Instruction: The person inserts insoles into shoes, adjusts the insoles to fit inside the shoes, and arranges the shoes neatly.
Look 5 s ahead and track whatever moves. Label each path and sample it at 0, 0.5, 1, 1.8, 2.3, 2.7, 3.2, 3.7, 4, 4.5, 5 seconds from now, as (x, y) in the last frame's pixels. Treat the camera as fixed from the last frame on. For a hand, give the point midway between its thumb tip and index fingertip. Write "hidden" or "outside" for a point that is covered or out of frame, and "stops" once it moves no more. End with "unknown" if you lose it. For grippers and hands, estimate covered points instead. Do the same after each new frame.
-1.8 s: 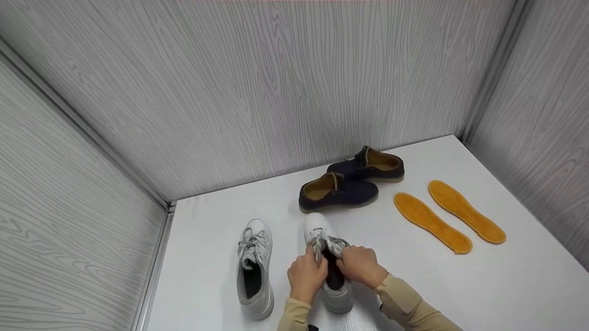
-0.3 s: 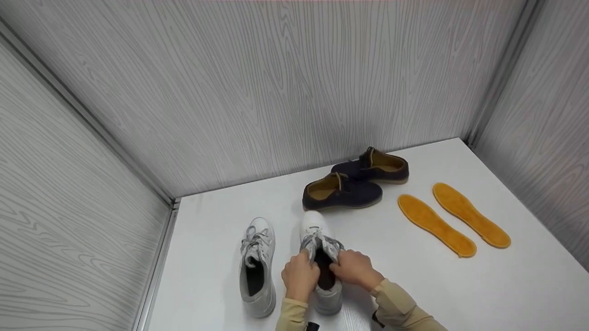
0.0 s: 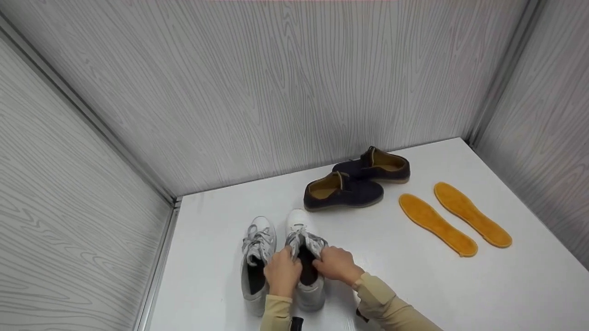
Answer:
white sneaker: (305, 257) (290, 255) (291, 256) stops
left hand: (291, 253) (274, 249) stops
right hand: (316, 260) (300, 254) stops

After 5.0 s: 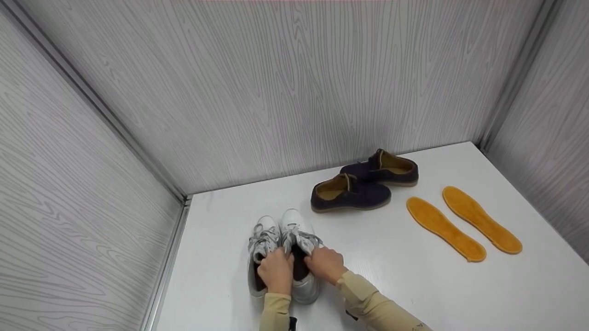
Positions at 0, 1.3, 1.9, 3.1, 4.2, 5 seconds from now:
left hand: (284, 250) (294, 227) (326, 221) (328, 196) (335, 202) (348, 213)
right hand: (308, 257) (322, 237) (339, 216) (349, 205) (345, 209) (353, 208)

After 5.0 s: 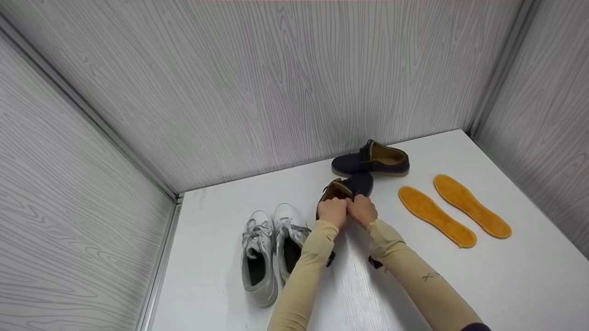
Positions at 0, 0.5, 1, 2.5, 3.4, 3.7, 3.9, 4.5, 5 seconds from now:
navy shoe with tan lining: (345, 195) (347, 198) (341, 205) (344, 233) (346, 235) stops
left hand: (340, 205) (347, 211) (356, 221) (359, 251) (329, 213) (328, 209) stops
right hand: (345, 199) (355, 197) (355, 198) (356, 226) (344, 210) (344, 206) stops

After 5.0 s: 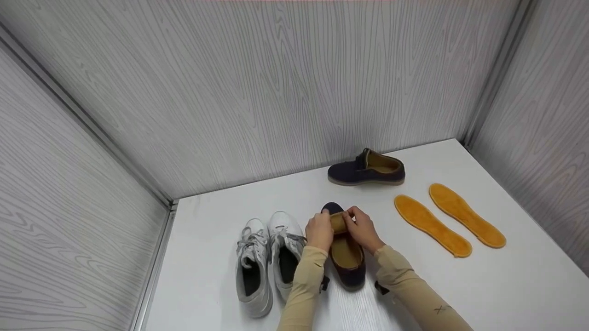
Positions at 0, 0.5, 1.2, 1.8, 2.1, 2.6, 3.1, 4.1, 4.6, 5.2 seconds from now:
orange insole: (433, 226) (433, 226) (433, 226) (433, 226) (432, 227) (432, 226) (431, 226) (399, 214) (382, 213) hidden
left hand: (325, 215) (324, 212) (325, 214) (336, 209) (361, 207) (393, 212) (396, 221) (376, 205) (359, 195) unknown
right hand: (340, 211) (340, 211) (341, 209) (383, 197) (408, 203) (420, 219) (423, 223) (392, 208) (376, 208) unknown

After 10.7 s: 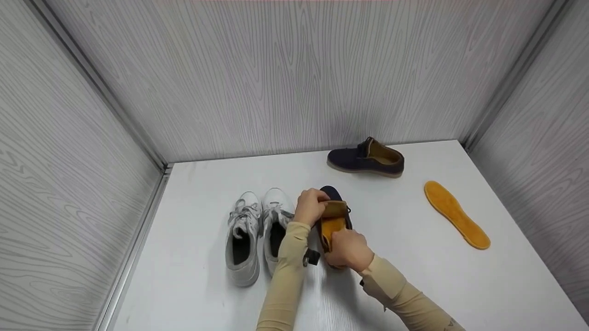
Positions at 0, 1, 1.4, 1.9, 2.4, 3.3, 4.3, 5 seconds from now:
navy shoe with tan lining: (335, 227) (335, 227) (335, 227) (335, 227) (334, 226) (334, 229) (334, 228) (321, 227)
orange insole: (334, 230) (332, 226) (331, 227) (330, 227) (330, 226) (335, 233) (334, 233) (322, 232)
left hand: (323, 196) (324, 196) (323, 196) (323, 195) (323, 196) (318, 210) (317, 211) (303, 209)
right hand: (329, 247) (324, 235) (324, 231) (327, 232) (327, 230) (343, 213) (343, 217) (332, 215)

